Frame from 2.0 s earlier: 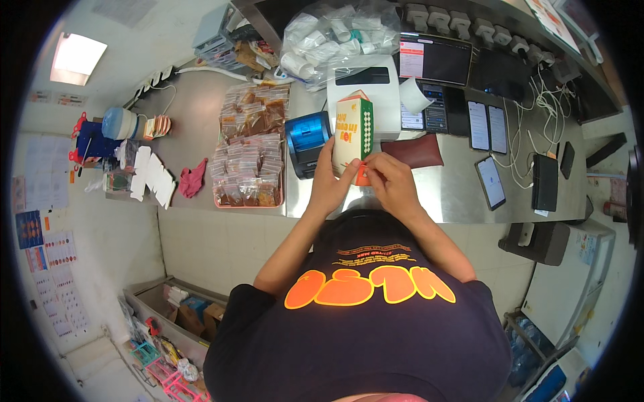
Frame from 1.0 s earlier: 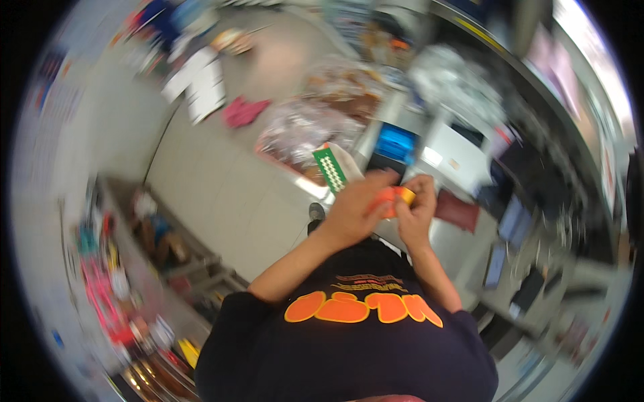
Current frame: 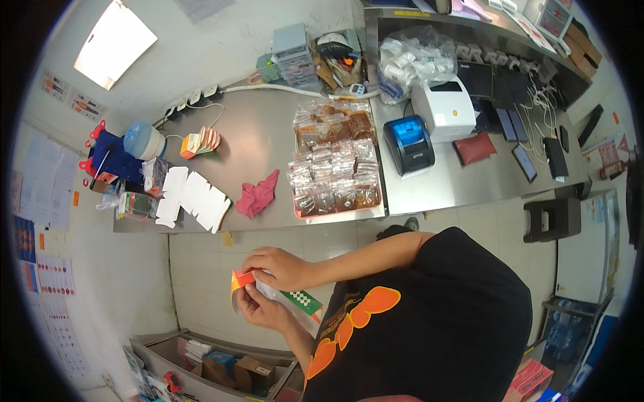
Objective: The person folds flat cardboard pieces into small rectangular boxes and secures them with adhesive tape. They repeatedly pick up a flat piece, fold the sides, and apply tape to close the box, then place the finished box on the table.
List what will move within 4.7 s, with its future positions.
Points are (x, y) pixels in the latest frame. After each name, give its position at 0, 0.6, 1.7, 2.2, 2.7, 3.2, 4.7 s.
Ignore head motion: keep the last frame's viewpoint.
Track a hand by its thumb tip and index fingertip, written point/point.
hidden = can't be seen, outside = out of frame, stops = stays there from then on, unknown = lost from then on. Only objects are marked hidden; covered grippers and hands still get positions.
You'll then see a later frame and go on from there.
yellow and white printed food box: (282, 299) (193, 258) (95, 159) (108, 160) (138, 136) (168, 136) (146, 149)
left hand: (246, 285)/(244, 276) (205, 263)/(204, 258) (150, 170)/(157, 159) (162, 174)/(162, 159) (188, 147)/(186, 137) (212, 152)/(206, 145) (191, 199)/(183, 186)
right hand: (255, 276)/(248, 273) (209, 259)/(200, 253) (159, 157)/(167, 154) (172, 170)/(176, 163) (191, 148)/(197, 137) (226, 147)/(247, 146) (204, 208)/(209, 202)

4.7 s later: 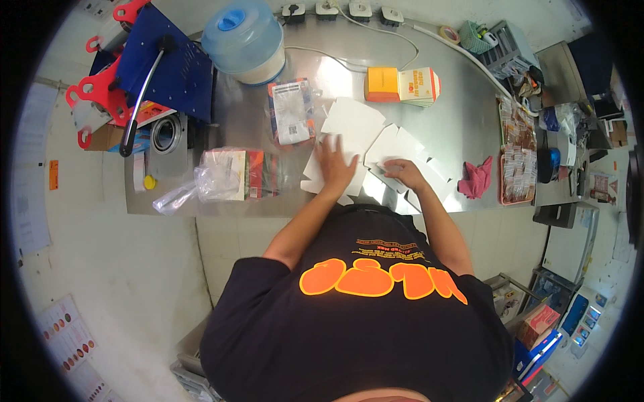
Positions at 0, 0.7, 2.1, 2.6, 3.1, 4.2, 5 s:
yellow and white printed food box: (347, 139) (401, 108) (408, 116) (392, 129) (450, 122) (465, 271) hidden
left hand: (357, 161)/(339, 138) (357, 175)/(358, 168) (383, 149)/(386, 132) (369, 139)/(374, 134) (382, 124)/(361, 104) (387, 140)/(379, 140) (361, 117)/(352, 122)
right hand: (385, 176)/(384, 166) (395, 130)/(399, 115) (396, 146)/(389, 138) (407, 137)/(405, 124) (401, 141)/(400, 134) (387, 150)/(385, 113) (409, 125)/(425, 115)

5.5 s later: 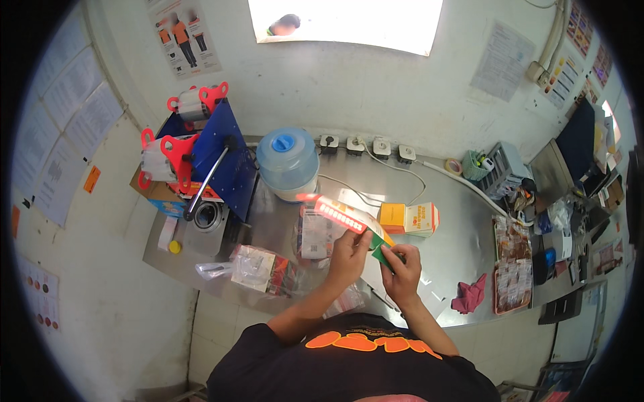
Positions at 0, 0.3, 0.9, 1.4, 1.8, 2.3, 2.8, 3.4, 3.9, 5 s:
yellow and white printed food box: (357, 226) (349, 268) (336, 266) (331, 258) (332, 254) (337, 244) (342, 232) (377, 265) (384, 276) (385, 254)
left hand: (373, 237)/(372, 231) (375, 269)/(373, 257) (374, 278)/(373, 263) (377, 268)/(374, 250) (378, 263)/(374, 243) (379, 260)/(374, 238) (379, 253)/(376, 236) (382, 259)/(378, 245) (377, 241)/(389, 238) (389, 251)/(388, 248)
right hand: (387, 259)/(387, 246) (395, 248)/(398, 244) (387, 256)/(389, 244) (389, 254)/(388, 247) (390, 252)/(389, 250) (390, 253)/(390, 249) (370, 261)/(379, 236) (391, 246)/(388, 252) (408, 248)/(407, 240) (401, 252)/(404, 249)

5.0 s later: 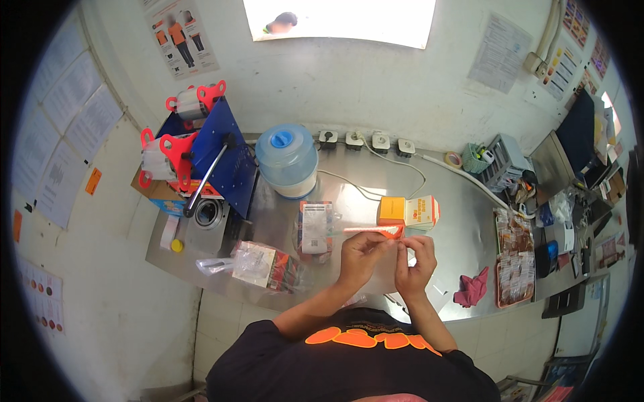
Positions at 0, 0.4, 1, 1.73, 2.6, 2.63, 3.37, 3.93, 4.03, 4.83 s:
yellow and white printed food box: (384, 246) (387, 246) (384, 242) (384, 256) (391, 271) (393, 268) (384, 248) (371, 227) (371, 230) (374, 237)
left hand: (389, 243)/(388, 241) (392, 242)/(392, 242) (377, 228)/(379, 218) (376, 235)/(375, 232) (393, 268)/(386, 238) (394, 269)/(384, 232) (389, 273)/(374, 232) (372, 244)/(354, 218) (371, 244)/(357, 221) (371, 246)/(353, 230)
right hand: (400, 244)/(403, 241) (402, 242)/(405, 241) (394, 246)/(412, 219) (393, 242)/(392, 235) (393, 253)/(392, 234) (397, 250)/(396, 231) (389, 242)/(397, 223) (378, 254)/(378, 247) (379, 255)/(378, 248) (384, 255)/(385, 253)

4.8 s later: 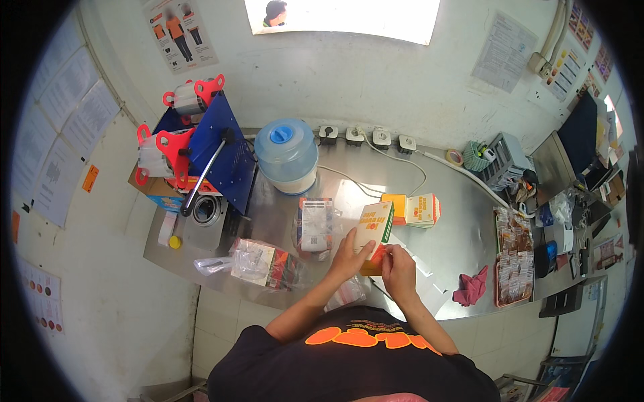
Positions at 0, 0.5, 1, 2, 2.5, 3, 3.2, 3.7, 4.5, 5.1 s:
yellow and white printed food box: (374, 235) (381, 234) (377, 237) (371, 253) (371, 263) (372, 260) (371, 258) (369, 231) (399, 214) (394, 239)
left hand: (372, 244)/(353, 228) (375, 243)/(361, 227) (368, 245)/(361, 224) (378, 233)/(379, 238) (379, 242)/(378, 236) (380, 243)/(381, 239) (382, 243)/(382, 240) (380, 236)/(382, 231) (385, 225)/(383, 209) (394, 226)/(392, 214)
right hand: (385, 254)/(386, 252) (384, 254)/(386, 252) (386, 255)/(388, 246) (378, 252)/(383, 238) (388, 243)/(387, 238) (390, 244)/(390, 240) (387, 244)/(388, 240) (382, 250)/(384, 239) (405, 233)/(404, 224) (402, 233)/(393, 207)

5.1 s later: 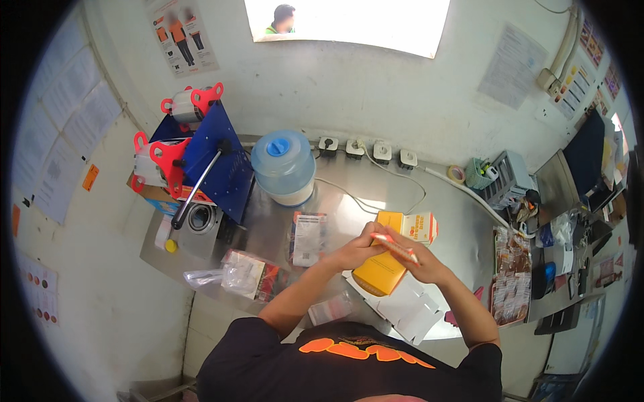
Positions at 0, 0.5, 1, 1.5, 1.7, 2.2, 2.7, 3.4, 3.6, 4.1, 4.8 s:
yellow and white printed food box: (385, 261) (412, 216) (407, 220) (402, 227) stops
left hand: (386, 248)/(385, 235) (457, 362)/(440, 371) (445, 369)/(444, 364) (449, 363)/(443, 360) (448, 358)/(441, 355) (423, 267)/(421, 258) (391, 221)/(378, 212) (376, 218)/(370, 215) (385, 219)/(376, 213) (387, 224)/(373, 210) (397, 223)/(376, 206)
right hand: (393, 256)/(386, 230) (422, 205)/(419, 203) (417, 216)/(419, 214) (410, 226)/(411, 225) (408, 223)/(406, 225) (408, 226)/(403, 228) (414, 224)/(409, 224) (406, 225)/(401, 226) (407, 227)/(403, 227) (399, 232)/(397, 232) (400, 228)/(400, 227)

